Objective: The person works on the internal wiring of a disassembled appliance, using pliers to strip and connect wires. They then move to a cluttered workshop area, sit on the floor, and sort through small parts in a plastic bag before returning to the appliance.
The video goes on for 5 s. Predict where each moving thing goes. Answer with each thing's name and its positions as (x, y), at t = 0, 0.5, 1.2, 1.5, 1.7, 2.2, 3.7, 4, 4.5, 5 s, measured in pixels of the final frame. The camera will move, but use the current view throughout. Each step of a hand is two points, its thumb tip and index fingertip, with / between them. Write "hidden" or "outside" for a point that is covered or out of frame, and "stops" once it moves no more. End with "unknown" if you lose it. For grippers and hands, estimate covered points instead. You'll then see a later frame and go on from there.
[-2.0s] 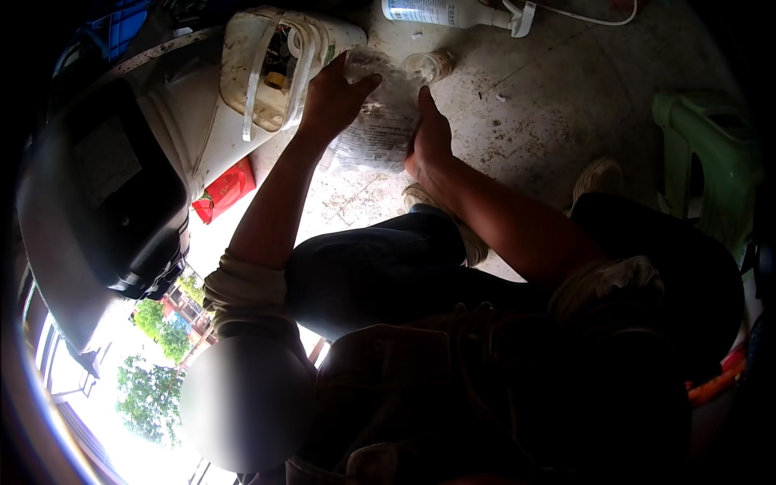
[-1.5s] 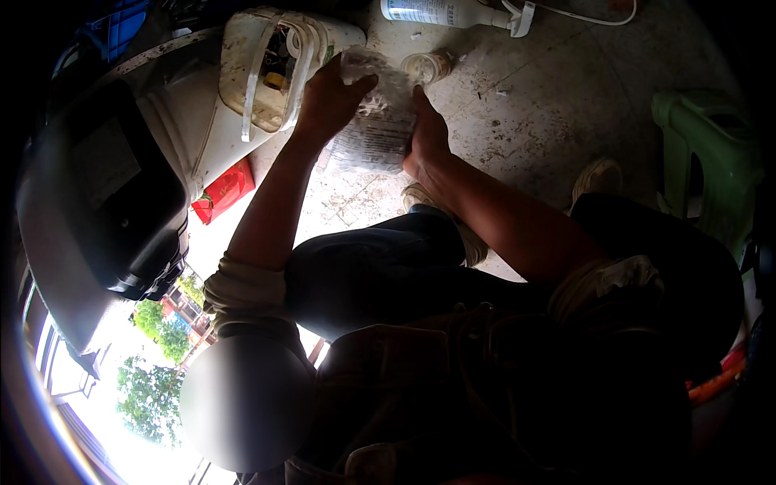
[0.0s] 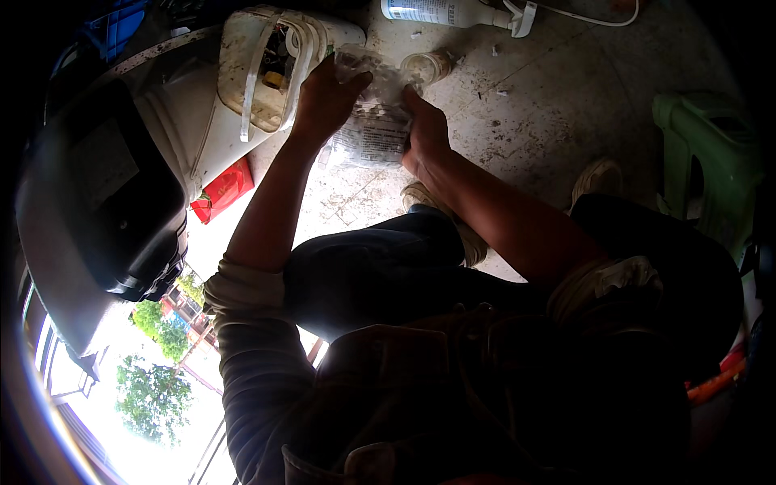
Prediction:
clear plastic parts bag: (371, 109) (373, 110) (371, 120) (376, 128) (377, 130) (376, 138) hidden hidden hidden hidden
left hand: (368, 75)/(355, 61) (369, 80)/(362, 67) (370, 84)/(360, 73) (349, 107)/(350, 96) (347, 130)/(356, 121) (341, 157)/(356, 139) unknown
right hand: (412, 86)/(387, 94) (421, 90)/(395, 101) (423, 96)/(392, 103) (419, 99)/(400, 113) (416, 111)/(409, 115) (413, 114)/(408, 107) (457, 53)/outside outside outside outside

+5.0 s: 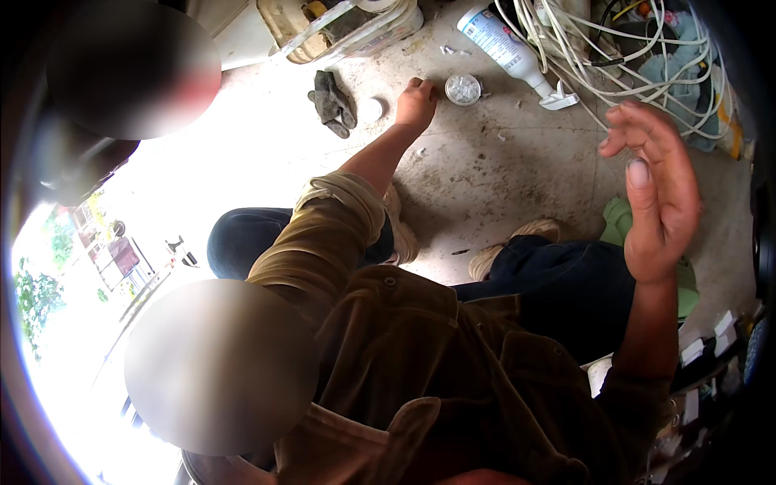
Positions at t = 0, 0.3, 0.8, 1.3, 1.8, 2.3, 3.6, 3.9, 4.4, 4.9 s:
small clear jar: (463, 89) (463, 89) (463, 89) (463, 89) (463, 89) (463, 89) (504, 120) (499, 119) (511, 135) (518, 154)
round white jar lid: (371, 109) (371, 109) (371, 109) (371, 109) (371, 109) (459, 80) (485, 98) (472, 101) (505, 125) (495, 138)
left hand: (434, 96)/(435, 88) (426, 65)/(431, 63) (454, 52)/(448, 40) (499, 122)/(499, 112) (381, 120)/(374, 96) (472, 105)/(482, 75) (494, 95)/(488, 82) (469, 78)/(473, 84) (515, 126)/(515, 106) (511, 159)/(535, 112)
right hand: (631, 162)/(624, 108) (623, 174)/(620, 118) (609, 124)/(597, 108) (528, 117)/(501, 127) (524, 126)/(522, 137) (522, 130)/(513, 130) (531, 131)/(512, 131) (523, 136)/(516, 126) (541, 130)/(514, 142) (532, 130)/(511, 160)

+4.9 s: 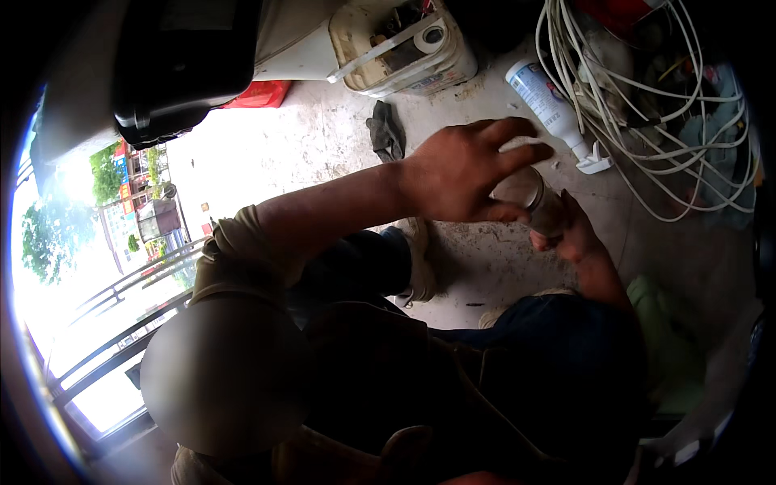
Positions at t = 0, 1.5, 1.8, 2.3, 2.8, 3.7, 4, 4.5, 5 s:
small clear jar: (542, 211) (396, 41) (396, 41) (396, 41) (396, 41) hidden hidden hidden hidden
handful of small white clips: hidden (574, 214) (574, 217) (577, 220) (574, 222) (561, 226) (562, 225) (562, 229) (571, 239)
left hand: (517, 207)/(547, 161) (531, 152)/(535, 137) (534, 155)/(536, 148) (531, 200)/(542, 197) (557, 186)/(562, 181) (514, 128)/(511, 121) (558, 203)/(561, 191) (464, 74)/(455, 68) (522, 200)/(543, 199)
right hand: (559, 188)/(533, 216) (592, 193)/(566, 187) (589, 196)/(566, 191) (581, 201)/(575, 208) (577, 204)/(568, 209) (565, 204)/(558, 212) (569, 202)/(558, 207) (564, 207)/(554, 221) (576, 212)/(562, 217)

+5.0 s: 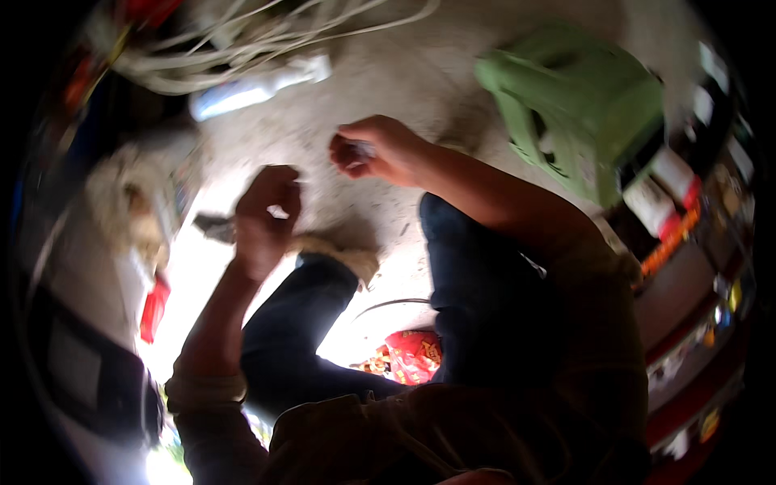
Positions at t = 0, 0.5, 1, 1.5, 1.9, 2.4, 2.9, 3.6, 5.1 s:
handful of small white clips: (360, 150) (310, 345) outside outside outside (214, 481) (201, 465) hidden hidden
left hand: (291, 191)/(296, 175) (342, 447)/(328, 442) (401, 471)/(401, 466) (458, 433)/(458, 425) (367, 455)/(369, 449) (302, 461)/(304, 455) (279, 448)/(280, 445) (261, 455)/(262, 452) (220, 448)/(213, 443)
right hand: (338, 131)/(333, 150) (415, 361)/(428, 387) outside outside outside (182, 477)/(186, 478) (202, 465)/(204, 464) (226, 453)/(227, 451) outside

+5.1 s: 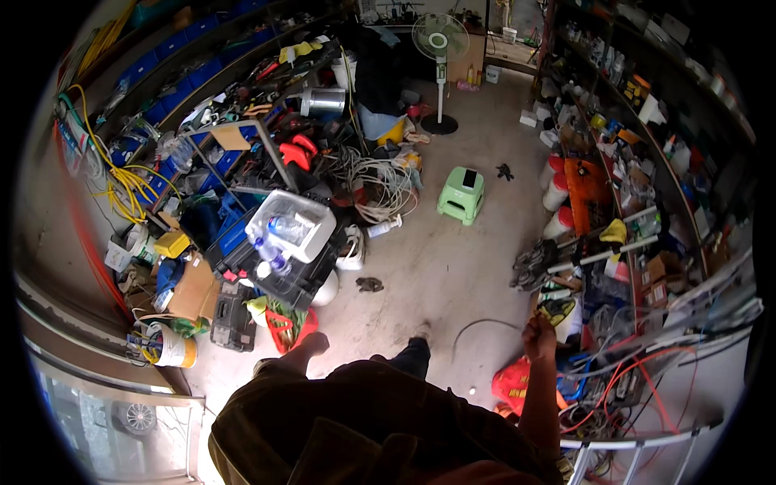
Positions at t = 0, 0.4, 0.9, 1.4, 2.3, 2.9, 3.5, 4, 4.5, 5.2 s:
left hand: (329, 349)/(325, 348) (444, 224)/(439, 219) (452, 189)/(447, 192) (485, 135)/(482, 139) (463, 120)/(461, 123) (491, 92)/(490, 94) (473, 12)/(470, 10) outside outside (390, 15)/(388, 14)
right hand: (551, 327)/(551, 326) (559, 350)/(559, 353) (594, 195)/(592, 196) (584, 166)/(582, 167) (545, 105)/(543, 107) (527, 83)/(525, 85) (502, 52)/(501, 53) (489, 49)/(488, 50) (446, 32)/(446, 33) (417, 32)/(416, 32)

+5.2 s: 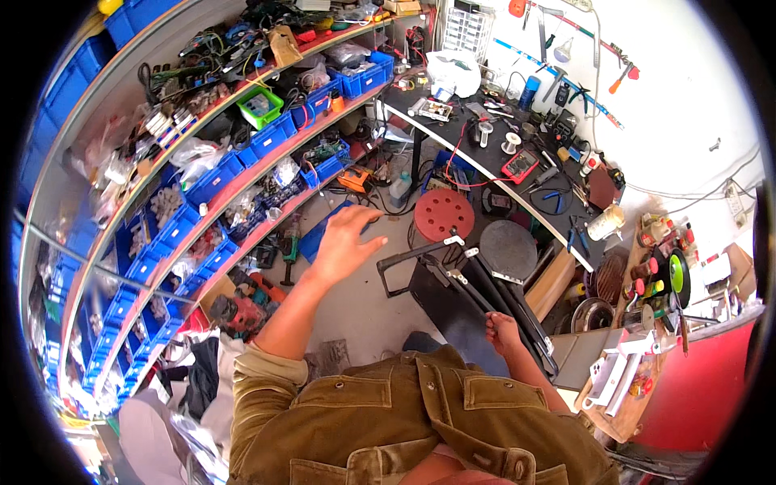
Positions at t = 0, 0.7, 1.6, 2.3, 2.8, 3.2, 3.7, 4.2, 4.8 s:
left hand: (383, 242)/(381, 215) (306, 199)/(307, 189) (368, 80)/(375, 63) (447, 7)/outside (461, 11)/(473, 3) stops
right hand: (492, 314)/(488, 317) (425, 218)/(421, 221) (433, 191)/(429, 191) (478, 169)/(474, 169) (480, 160)/(476, 159) (480, 150)/(476, 150) (480, 152)/(476, 152) (477, 152)/(474, 152) (465, 158)/(462, 157)

